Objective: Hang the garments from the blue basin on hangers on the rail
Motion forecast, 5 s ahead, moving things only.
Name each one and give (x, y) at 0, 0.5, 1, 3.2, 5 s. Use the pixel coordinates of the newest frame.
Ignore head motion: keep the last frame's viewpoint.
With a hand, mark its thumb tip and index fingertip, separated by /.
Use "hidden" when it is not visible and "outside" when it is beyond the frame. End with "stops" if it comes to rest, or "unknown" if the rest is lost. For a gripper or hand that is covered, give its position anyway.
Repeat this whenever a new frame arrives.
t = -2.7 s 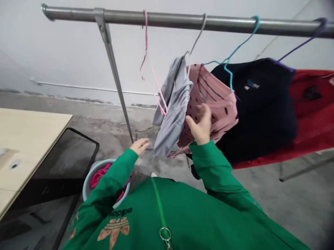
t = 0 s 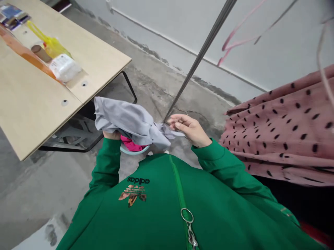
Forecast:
light gray garment: (133, 124) (144, 124) (159, 125) stops
pink spotted sweater: (284, 132) (284, 132) outside (250, 73) (139, 131)
right hand: (174, 126)/(171, 119) (193, 143)/(192, 142) outside outside (246, 119)/(250, 115)

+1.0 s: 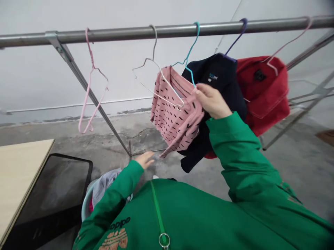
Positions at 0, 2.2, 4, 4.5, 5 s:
pink spotted sweater: (176, 115) (124, 119) (101, 202) (103, 201) (105, 201)
navy jacket: (217, 94) (217, 94) (217, 94) (217, 94) (202, 109)
teal hanger: (186, 64) (128, 85) (121, 90) stops
left hand: (163, 148)/(163, 141) (144, 126)/(146, 129) (82, 192)/(83, 196) unknown
right hand: (194, 91)/(192, 89) (107, 70)/(114, 75) (153, 130)/(152, 128) (190, 145)/(189, 143) (223, 66)/(236, 69)

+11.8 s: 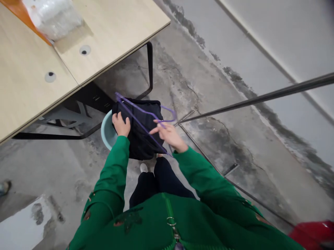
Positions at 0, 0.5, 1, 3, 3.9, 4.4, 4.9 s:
navy jacket: (138, 128) (137, 125) (151, 109) (258, 197) stops
red jacket: (313, 235) (313, 235) (313, 235) (313, 235) outside outside outside
purple hanger: (149, 119) (203, 132) (195, 124) hidden hidden hidden hidden
left hand: (128, 119)/(121, 113) (150, 109)/(150, 98) (145, 102)/(148, 101) (196, 184)/(198, 179) unknown
right hand: (156, 125)/(151, 132) (204, 130)/(197, 134) (199, 121)/(192, 126) unknown

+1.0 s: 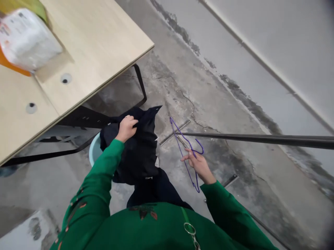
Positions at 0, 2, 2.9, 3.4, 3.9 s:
navy jacket: (133, 146) outside stops
left hand: (133, 126)/(136, 124) (181, 234)/(186, 220) unknown

